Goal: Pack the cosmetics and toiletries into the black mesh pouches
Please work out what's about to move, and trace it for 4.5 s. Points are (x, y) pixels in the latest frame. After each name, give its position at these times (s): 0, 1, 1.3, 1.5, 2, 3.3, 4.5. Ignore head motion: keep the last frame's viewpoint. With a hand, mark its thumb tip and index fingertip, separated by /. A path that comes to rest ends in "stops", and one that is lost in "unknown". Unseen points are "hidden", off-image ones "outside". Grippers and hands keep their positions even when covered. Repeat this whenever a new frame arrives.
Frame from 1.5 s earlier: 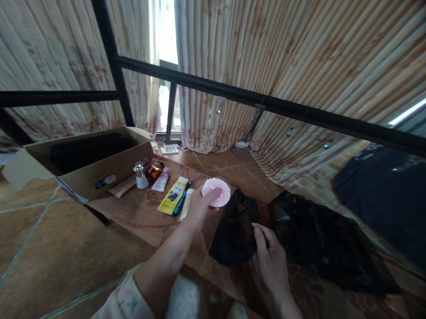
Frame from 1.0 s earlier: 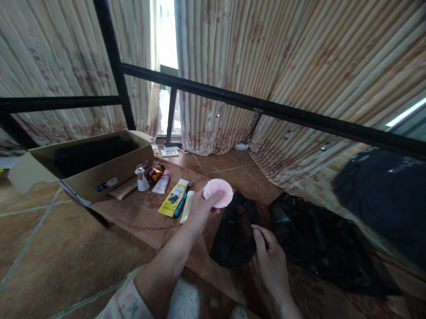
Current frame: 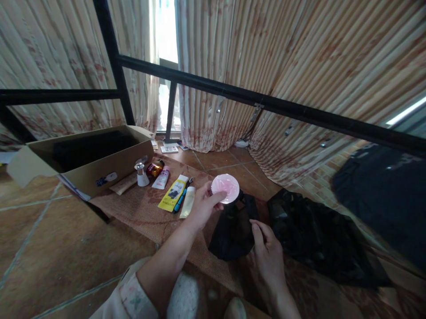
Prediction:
round pink powder jar: (225, 189) (226, 188) (231, 192) (232, 192) (232, 192) (235, 193) (232, 192)
left hand: (228, 192)/(224, 190) (236, 203)/(221, 175) (241, 212)/(226, 178) (240, 212)/(227, 178) (236, 211)/(227, 179) (232, 209)/(230, 180) (228, 206)/(226, 179)

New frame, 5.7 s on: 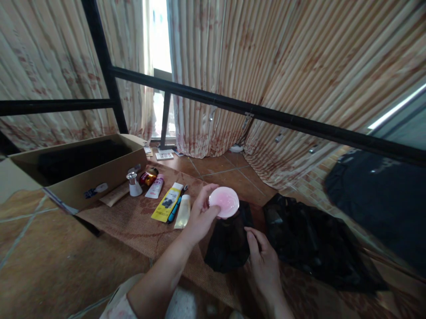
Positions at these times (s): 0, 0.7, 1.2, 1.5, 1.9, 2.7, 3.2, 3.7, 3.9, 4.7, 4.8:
round pink powder jar: (224, 202) (219, 205) (220, 206) (221, 205) (207, 192) (212, 189) (211, 191) (225, 204) (233, 210) (244, 225) (244, 226)
left hand: (221, 208)/(219, 189) (223, 199)/(218, 193) (218, 195)/(219, 192) (214, 190)/(219, 191) (200, 188)/(211, 188) (201, 186)/(211, 186) (203, 187)/(214, 186) (214, 191)/(222, 192) (224, 196)/(232, 197) (243, 233)/(243, 215) (245, 234)/(244, 216)
right hand: (250, 234)/(244, 230) (250, 233)/(244, 230) (250, 234)/(244, 230) (250, 233)/(244, 229) (250, 234)/(244, 230) (250, 234)/(243, 229) (250, 234)/(243, 230) (246, 232)/(257, 218) (239, 229)/(254, 210) (246, 236)/(252, 219) (246, 236)/(252, 220)

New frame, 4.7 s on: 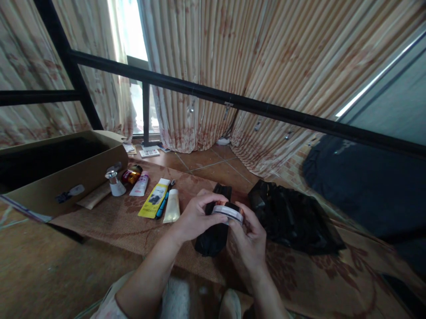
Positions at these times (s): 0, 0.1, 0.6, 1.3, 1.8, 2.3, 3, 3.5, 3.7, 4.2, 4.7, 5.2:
round pink powder jar: (228, 212) (229, 213) (226, 215) (245, 213) (241, 212) (234, 205) (215, 196) (224, 201) (222, 206) (219, 211) (216, 216) (214, 220)
small black mesh pouch: (212, 232) (212, 232) (212, 232) (212, 232) (212, 232) (212, 232) (212, 232) (214, 231) (216, 227) (220, 223) (220, 222) (213, 220)
left hand: (227, 218)/(227, 202) (229, 219)/(228, 203) (229, 219)/(227, 206) (176, 176)/(205, 172) (198, 194)/(199, 180) (218, 196)/(222, 196) (223, 210)/(211, 176) (228, 210)/(225, 190) (224, 213)/(230, 202) (218, 214)/(218, 221) (219, 212)/(221, 219) (195, 201)/(206, 193)
right hand: (230, 221)/(236, 206) (231, 221)/(236, 206) (231, 220)/(233, 208) (256, 212)/(249, 210) (251, 213)/(246, 210) (237, 218)/(244, 206) (232, 217)/(242, 205) (230, 220)/(235, 209) stops

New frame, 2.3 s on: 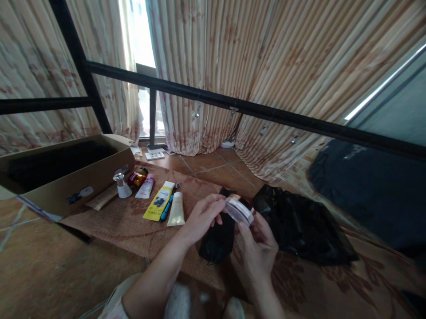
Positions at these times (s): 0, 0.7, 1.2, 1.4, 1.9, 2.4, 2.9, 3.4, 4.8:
round pink powder jar: (239, 210) (220, 201) (229, 205) (227, 211) (223, 216) (220, 220) (217, 224) stops
cream tube with white cap: (176, 210) (176, 210) (176, 210) (176, 210) (176, 210) (176, 210) (176, 210) (182, 208) (200, 195)
small black mesh pouch: (218, 233) (218, 233) (218, 236) (221, 233) (225, 228) (224, 228) (218, 225) (217, 227) (212, 228)
left hand: (223, 200)/(226, 200) (227, 215)/(215, 180) (233, 214)/(230, 195) (228, 217)/(235, 207) (222, 218)/(222, 226) (223, 216)/(225, 224) (199, 204)/(210, 197) (184, 213)/(179, 198) (198, 186)/(213, 189)
right hand: (241, 223)/(249, 211) (236, 222)/(247, 210) (234, 225)/(239, 213) (237, 225)/(241, 215) (236, 225)/(238, 216) stops

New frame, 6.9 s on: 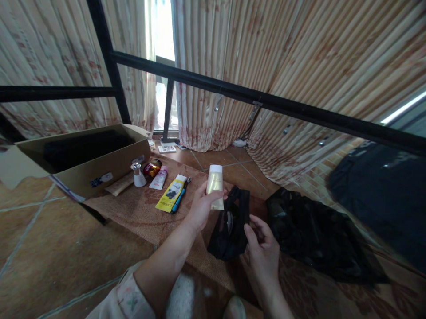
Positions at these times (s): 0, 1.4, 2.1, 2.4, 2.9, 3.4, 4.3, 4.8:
cream tube with white cap: (215, 186) (217, 188) (217, 190) (217, 190) (218, 193) stops
left hand: (226, 192)/(222, 186) (227, 193)/(223, 188) (223, 188)/(224, 190) (220, 184)/(223, 190) (222, 184)/(224, 193) (214, 180)/(220, 189) (220, 184)/(222, 194) (221, 185)/(223, 196)

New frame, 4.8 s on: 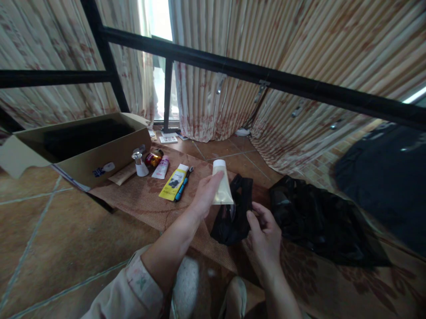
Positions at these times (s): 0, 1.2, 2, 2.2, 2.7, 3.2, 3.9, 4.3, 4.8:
cream tube with white cap: (221, 183) hidden (216, 180) (214, 179) (214, 182) (223, 182) (247, 192) (246, 197) (247, 208)
right hand: (251, 212)/(251, 204) (251, 212)/(251, 204) (250, 212)/(251, 204) (250, 212)/(250, 204) (249, 212)/(250, 204) (254, 211)/(252, 206) (259, 209)/(254, 211) (270, 211)/(262, 210) (249, 217)/(249, 206)

